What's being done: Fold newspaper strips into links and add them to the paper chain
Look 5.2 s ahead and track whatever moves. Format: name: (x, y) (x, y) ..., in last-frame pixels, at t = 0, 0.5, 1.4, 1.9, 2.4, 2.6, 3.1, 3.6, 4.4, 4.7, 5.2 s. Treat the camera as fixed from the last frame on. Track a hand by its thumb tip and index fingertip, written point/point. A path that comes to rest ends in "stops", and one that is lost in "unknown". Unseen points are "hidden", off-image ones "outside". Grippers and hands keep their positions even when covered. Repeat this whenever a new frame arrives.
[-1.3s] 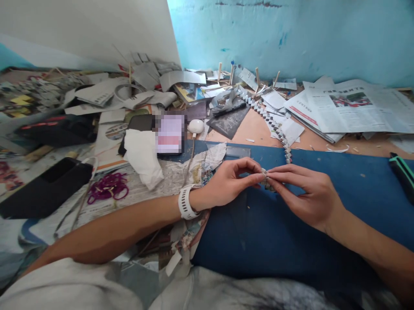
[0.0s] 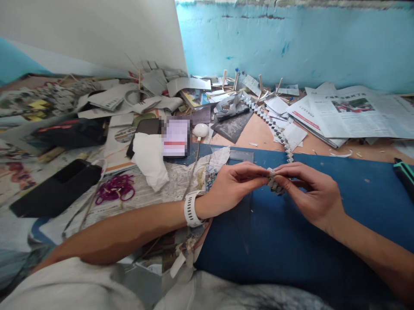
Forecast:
folded paper chain: (283, 140) (284, 141) (282, 141) (279, 139) (281, 139) (279, 140) (282, 142) (288, 145) (300, 132) (266, 109) (250, 117)
left hand: (270, 183)/(271, 174) (268, 180)/(270, 173) (271, 191)/(272, 178) (266, 184)/(268, 177) (268, 182)/(269, 178) (266, 178)/(266, 177) (269, 188)/(273, 182) (267, 187)/(269, 183) (261, 168)/(252, 168) (233, 133)/(225, 137) (215, 105)/(205, 102)
right hand: (279, 179)/(275, 177) (276, 178)/(276, 175) (274, 181)/(280, 177) (276, 183)/(274, 173) (276, 187)/(279, 177) (277, 186)/(276, 177) (274, 187)/(274, 179) (275, 191)/(269, 180) (288, 158)/(291, 143) (282, 158)/(289, 141) (284, 156)/(286, 146)

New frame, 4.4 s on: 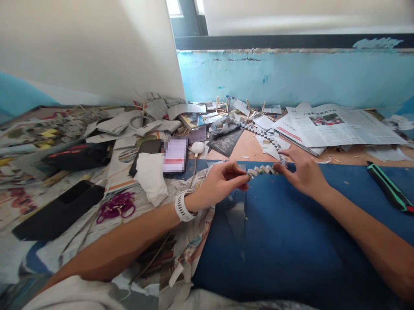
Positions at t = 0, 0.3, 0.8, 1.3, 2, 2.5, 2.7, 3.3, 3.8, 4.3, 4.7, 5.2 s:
folded paper chain: (275, 145) (249, 129) (238, 135) (245, 164) (238, 159) stops
newspaper strip: (281, 148) (281, 148) (281, 148) (281, 147) (266, 167) (256, 175) (255, 175) stops
left hand: (250, 177)/(243, 178) (225, 148)/(218, 152) (209, 128)/(200, 126) (264, 216)/(269, 207) (257, 187)/(255, 172) (253, 180)/(252, 172) (251, 176)/(249, 172) (251, 175)/(249, 167) (250, 174)/(251, 179) (249, 174)/(248, 173) (249, 175)/(253, 167) (249, 184)/(252, 176)
right hand: (275, 167)/(277, 154) (271, 168)/(276, 152) (273, 166)/(275, 157) (275, 166)/(274, 157) (272, 172)/(276, 154) (269, 178)/(266, 171) (269, 177)/(266, 174) (274, 183)/(262, 175) (266, 179)/(264, 172) (268, 186)/(265, 171) (268, 181)/(263, 178) (268, 181)/(266, 179)

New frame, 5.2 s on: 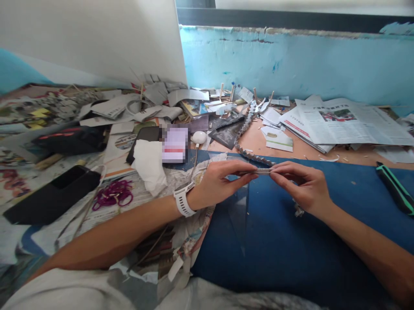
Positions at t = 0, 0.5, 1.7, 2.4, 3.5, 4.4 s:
newspaper strip: (263, 171) (264, 172) (265, 176) (265, 175) (263, 196) (269, 197)
left hand: (254, 179)/(258, 171) (257, 171)/(254, 168) (262, 181)/(261, 175) (263, 187)/(265, 178) (269, 212)/(261, 209) (263, 203)/(271, 205)
right hand: (274, 176)/(272, 175) (273, 174)/(276, 171) (270, 182)/(270, 177) (272, 176)/(277, 165) (267, 185)/(272, 171) (270, 187)/(277, 174)

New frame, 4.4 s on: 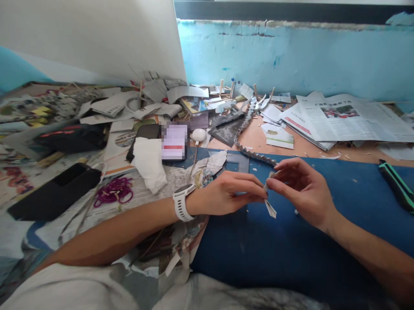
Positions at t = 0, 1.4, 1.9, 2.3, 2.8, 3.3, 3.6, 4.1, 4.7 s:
newspaper strip: (268, 195) (264, 178) (264, 179) (265, 179) (263, 178) (262, 174) (264, 179) (260, 185) (258, 178)
left hand: (262, 200)/(270, 203) (262, 186)/(264, 179) (259, 184)/(264, 182) (259, 184)/(264, 183) (261, 183)/(265, 176) (259, 183)/(265, 177) (261, 183)/(267, 178) (260, 184)/(264, 171) (261, 179)/(258, 173)
right hand: (268, 184)/(276, 172) (268, 179)/(271, 171) (269, 183)/(273, 169) (271, 182)/(276, 165) (269, 186)/(265, 181) (267, 188)/(262, 179) (270, 188)/(260, 183) (267, 193)/(261, 186) (270, 196)/(257, 191)

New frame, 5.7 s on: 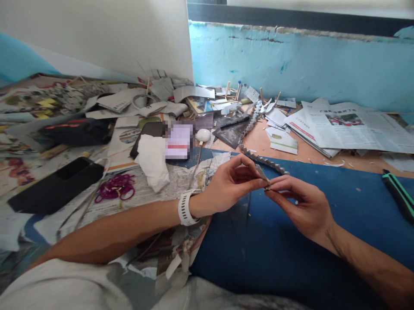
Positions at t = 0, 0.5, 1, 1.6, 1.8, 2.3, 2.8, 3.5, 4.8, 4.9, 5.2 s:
newspaper strip: (265, 179) (264, 178) (264, 181) (260, 177) (262, 175) (263, 177) (264, 192) (266, 180) stops
left hand: (267, 184)/(254, 175) (269, 186)/(264, 170) (268, 192)/(270, 180) (267, 186)/(261, 176) (267, 188)/(261, 175) (269, 190)/(259, 176) (268, 204)/(268, 186) (266, 178)/(263, 169) (269, 187)/(266, 180) (269, 187)/(266, 180) (269, 187)/(263, 183)
right hand: (271, 193)/(270, 193) (272, 192)/(271, 189) (272, 188)/(273, 186) (268, 192)/(269, 192) (268, 192)/(268, 193) (266, 194)/(263, 194) (267, 198)/(268, 176) (276, 192)/(263, 185) (272, 189)/(284, 192) (272, 190)/(284, 192) (270, 189)/(268, 190)

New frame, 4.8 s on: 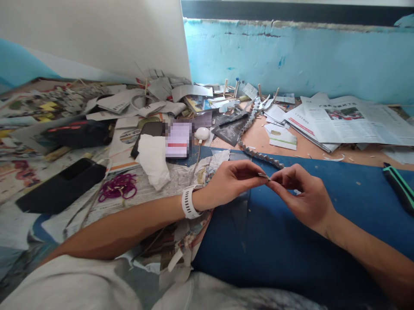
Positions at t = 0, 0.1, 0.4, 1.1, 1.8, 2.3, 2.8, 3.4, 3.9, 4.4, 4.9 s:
newspaper strip: (265, 177) (264, 177) (264, 179) (271, 181) (270, 188) (271, 183) (270, 183) (269, 184) (268, 183) (267, 187) (267, 184)
left hand: (267, 183)/(265, 176) (267, 183)/(265, 176) (267, 183)/(262, 178) (268, 192)/(273, 189) (262, 188)/(277, 181) (262, 185)/(270, 180) (265, 186)/(269, 182) (263, 188)/(268, 183) (263, 186)/(269, 183) (261, 192)/(266, 189) (263, 189)/(266, 186)
right hand: (271, 184)/(283, 188) (271, 185)/(282, 187) (269, 184)/(268, 186) (275, 183)/(274, 187) (272, 188)/(267, 183) (269, 188)/(268, 180) (274, 187)/(269, 183) (271, 191)/(267, 183) (271, 189)/(268, 183) stops

